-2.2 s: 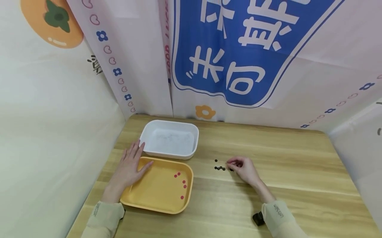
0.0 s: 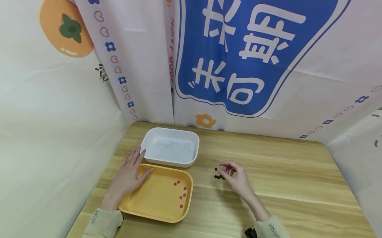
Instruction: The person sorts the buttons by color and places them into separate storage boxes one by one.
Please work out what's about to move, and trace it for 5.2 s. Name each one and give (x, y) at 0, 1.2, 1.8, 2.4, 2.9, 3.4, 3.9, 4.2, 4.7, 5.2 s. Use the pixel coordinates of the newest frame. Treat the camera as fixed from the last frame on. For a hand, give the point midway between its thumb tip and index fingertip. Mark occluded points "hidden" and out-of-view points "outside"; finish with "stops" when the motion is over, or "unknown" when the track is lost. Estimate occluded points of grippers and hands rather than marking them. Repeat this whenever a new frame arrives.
black button: (223, 178) (223, 177) (224, 174) (225, 173) (226, 170) (215, 157) (193, 148) (188, 146) (188, 156) (188, 156)
right hand: (212, 169) (218, 177) (218, 174) (220, 174) (219, 171) (208, 158) (187, 149) (182, 147) (192, 149) (205, 152)

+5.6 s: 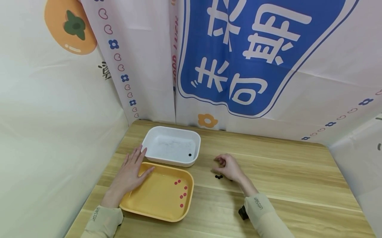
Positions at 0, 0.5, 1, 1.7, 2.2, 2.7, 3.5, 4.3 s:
black button: (217, 168) (218, 167) (218, 163) (219, 161) (210, 154) (191, 147) (190, 154) (190, 154)
right hand: (209, 164) (212, 167) (213, 164) (212, 162) (204, 155) (185, 149) (192, 151) (209, 163)

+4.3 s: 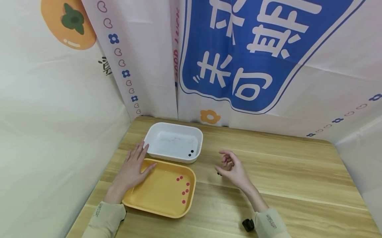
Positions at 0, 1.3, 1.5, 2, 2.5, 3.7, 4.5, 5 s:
black button: hidden (222, 174) (222, 174) (220, 173) (220, 172) (220, 171) (222, 166) (217, 156)
right hand: (211, 160) (216, 175) (216, 176) (215, 176) (215, 173) (215, 171) (217, 167) (209, 156)

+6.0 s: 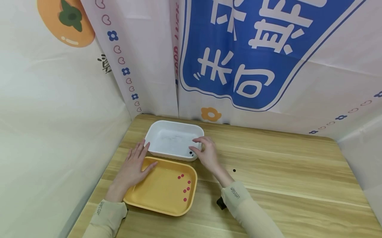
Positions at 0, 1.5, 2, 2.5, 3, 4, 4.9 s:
black button: hidden (218, 171) (219, 171) (220, 170) (223, 168) (227, 163) (222, 155)
right hand: (186, 144) (211, 172) (212, 170) (214, 170) (218, 169) (219, 163) (214, 156)

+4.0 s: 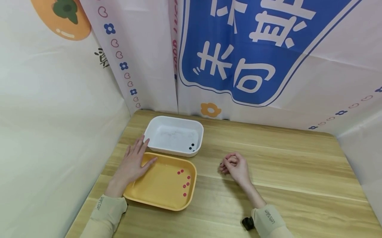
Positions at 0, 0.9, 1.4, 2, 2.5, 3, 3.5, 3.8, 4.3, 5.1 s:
black button: (226, 159) (222, 151) (209, 142) (199, 147) (190, 151) stops
black button: (221, 165) (221, 165) (221, 165) (221, 165) (221, 165) (221, 165) (221, 165) (221, 163) (220, 161) (211, 155)
right hand: (218, 159) (214, 152) (202, 143) (185, 141) (195, 146) (210, 158) (215, 164) (214, 164) (214, 163) (204, 156)

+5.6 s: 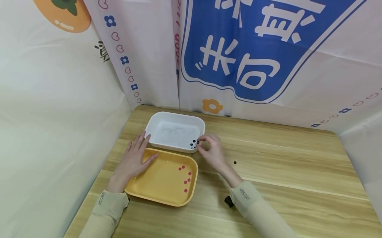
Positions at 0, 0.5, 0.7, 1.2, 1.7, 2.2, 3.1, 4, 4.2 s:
black button: (198, 142) (191, 146) (188, 147) stops
black button: (235, 162) (235, 162) (235, 162) (235, 162) (235, 162) (235, 163) (233, 162) (228, 164) (227, 164)
right hand: (192, 143) (186, 139) (195, 142) (214, 152) (226, 159) (230, 163) (228, 162) (220, 166) (219, 166)

